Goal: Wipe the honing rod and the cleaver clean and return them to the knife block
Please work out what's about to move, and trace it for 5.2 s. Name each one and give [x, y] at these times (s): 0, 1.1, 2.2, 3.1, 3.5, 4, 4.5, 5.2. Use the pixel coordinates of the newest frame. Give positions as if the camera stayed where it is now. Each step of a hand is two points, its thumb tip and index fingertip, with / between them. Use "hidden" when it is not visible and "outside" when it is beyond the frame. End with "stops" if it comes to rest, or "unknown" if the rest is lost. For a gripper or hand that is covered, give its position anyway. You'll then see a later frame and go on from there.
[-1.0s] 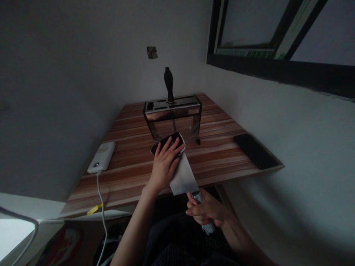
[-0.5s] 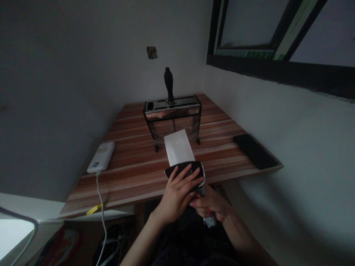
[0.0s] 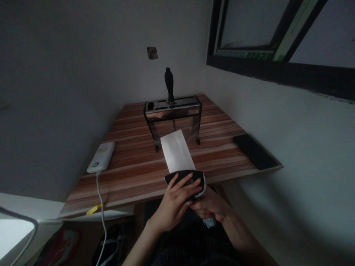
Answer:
steel cleaver: [181, 164] [181, 172] [185, 163] [183, 172] [181, 171] [186, 173] [185, 162] [181, 160]
black and white cleaning cloth: [186, 183] [166, 141] [191, 182] [172, 148] [173, 149] [175, 151] [188, 177] [185, 175]
left hand: [191, 201]/[201, 190] [173, 151]/[178, 140] [196, 202]/[206, 189] [179, 161]/[186, 150] unknown
right hand: [187, 206]/[193, 203] [188, 216]/[195, 206] [193, 205]/[199, 201] [189, 217]/[197, 206] [189, 217]/[196, 207] [190, 213]/[198, 204] [195, 208]/[200, 200] [193, 213]/[198, 203]

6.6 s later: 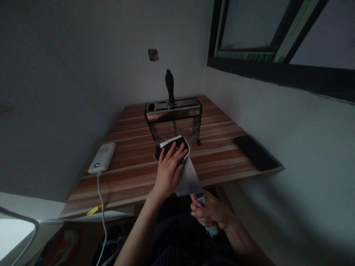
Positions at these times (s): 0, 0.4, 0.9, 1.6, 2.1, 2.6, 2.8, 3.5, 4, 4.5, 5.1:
steel cleaver: [186, 174] [183, 156] [189, 164] [189, 175] [182, 172] [186, 167] [185, 162] [173, 170] [182, 159] [176, 158] [168, 162]
black and white cleaning cloth: [173, 150] [186, 169] [195, 184] [179, 156] [166, 141] [156, 146] [166, 162] [169, 185] [178, 181] [188, 177] [167, 163]
left hand: [182, 164]/[187, 151] [193, 185]/[201, 172] [202, 204]/[212, 190] [186, 171]/[192, 156] [176, 153]/[180, 137] [151, 145]/[154, 137] [157, 159]/[164, 152] [163, 172]/[168, 172] unknown
right hand: [193, 217]/[200, 206] [196, 210]/[202, 202] [194, 197]/[188, 192] [192, 214]/[198, 205] [187, 218]/[196, 209] [192, 211]/[201, 205] [193, 205]/[200, 201] [184, 218]/[184, 204] [183, 203]/[189, 196] [191, 198]/[179, 187] [181, 205]/[177, 195]

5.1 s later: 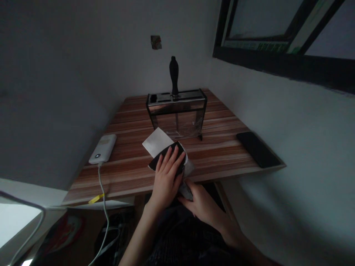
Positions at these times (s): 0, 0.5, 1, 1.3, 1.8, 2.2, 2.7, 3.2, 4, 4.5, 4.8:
steel cleaver: [169, 155] [176, 160] [179, 160] [173, 150] [176, 153] [175, 153] [180, 161] [179, 160] [177, 152] [177, 152] [172, 148]
black and white cleaning cloth: [168, 157] [154, 139] [160, 143] [173, 154] [188, 172] [186, 169] [163, 146] [157, 138] [188, 170] [188, 169] [175, 157]
left hand: [178, 170]/[184, 153] [165, 147]/[168, 132] [170, 152]/[175, 137] [182, 165]/[190, 150] [194, 189]/[207, 174] [192, 185]/[203, 169] [172, 156]/[178, 142] [168, 146]/[171, 132] [194, 185]/[205, 170] [195, 187]/[206, 171] [184, 171]/[192, 155]
right hand: [181, 198]/[178, 188] [182, 200]/[182, 194] [184, 197]/[183, 191] [186, 193]/[184, 188] [192, 192]/[180, 183] [188, 195]/[179, 187] [185, 197]/[184, 192] [185, 198]/[185, 193] [190, 194]/[181, 186] [191, 193]/[181, 186] [187, 194]/[183, 185]

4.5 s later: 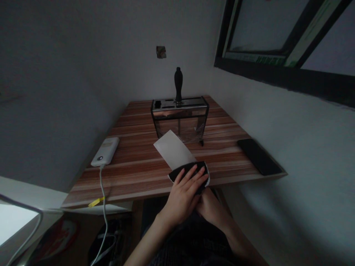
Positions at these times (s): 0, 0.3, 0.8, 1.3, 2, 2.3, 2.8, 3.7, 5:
steel cleaver: [179, 157] [174, 152] [179, 164] [180, 165] [178, 153] [179, 157] [174, 156] [181, 164] hidden
black and white cleaning cloth: [190, 174] [177, 162] [158, 142] [158, 143] [185, 164] [193, 178] [188, 172] [158, 141] [196, 173]
left hand: [196, 192]/[208, 176] [185, 175]/[194, 160] [168, 151]/[171, 136] [169, 152]/[172, 137] [193, 179]/[202, 164] [200, 195]/[211, 182] [197, 188]/[206, 173] [168, 148]/[171, 134] [208, 190]/[215, 174]
right hand: [192, 199]/[182, 191] [188, 200]/[184, 190] [188, 203]/[186, 197] [187, 205]/[186, 198] [190, 198]/[188, 191] [194, 200]/[184, 192] [192, 202]/[184, 193] [190, 204]/[189, 199] unknown

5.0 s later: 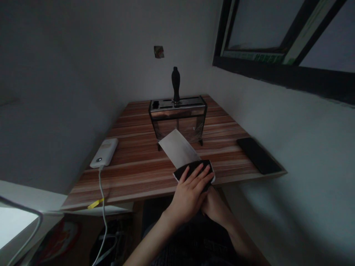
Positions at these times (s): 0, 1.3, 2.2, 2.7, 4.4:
steel cleaver: hidden [179, 165] [178, 157] [175, 153] [182, 157]
black and white cleaning cloth: [195, 174] [154, 143] [192, 177] [178, 160] [194, 175]
left hand: [207, 190]/[214, 174] [166, 149]/[167, 135] [200, 194]/[210, 179] [188, 173]/[195, 159] [205, 192]/[213, 177]

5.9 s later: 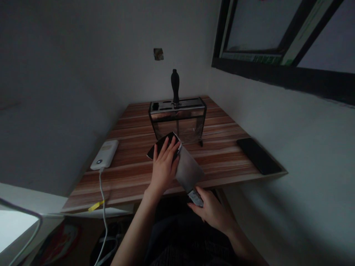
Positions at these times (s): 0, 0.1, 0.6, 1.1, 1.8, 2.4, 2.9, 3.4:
steel cleaver: [184, 166] [184, 166] [181, 152] [182, 159] [181, 169] [179, 169] [176, 156] [179, 162]
black and white cleaning cloth: [165, 147] [165, 148] [187, 165] [194, 179] [165, 153] [157, 149] [182, 165] [192, 179]
left hand: [175, 155]/[179, 142] [178, 157]/[182, 144] [198, 179]/[205, 165] [203, 197]/[213, 184] [176, 163]/[181, 149] [169, 157]/[172, 143] [193, 178]/[199, 164] [205, 196]/[212, 181]
right hand: [190, 204]/[189, 198] [190, 204]/[189, 197] [193, 200]/[191, 194] [194, 202]/[186, 197] [188, 206]/[186, 199] [188, 208]/[187, 203] [191, 204]/[187, 194] [193, 202]/[185, 186]

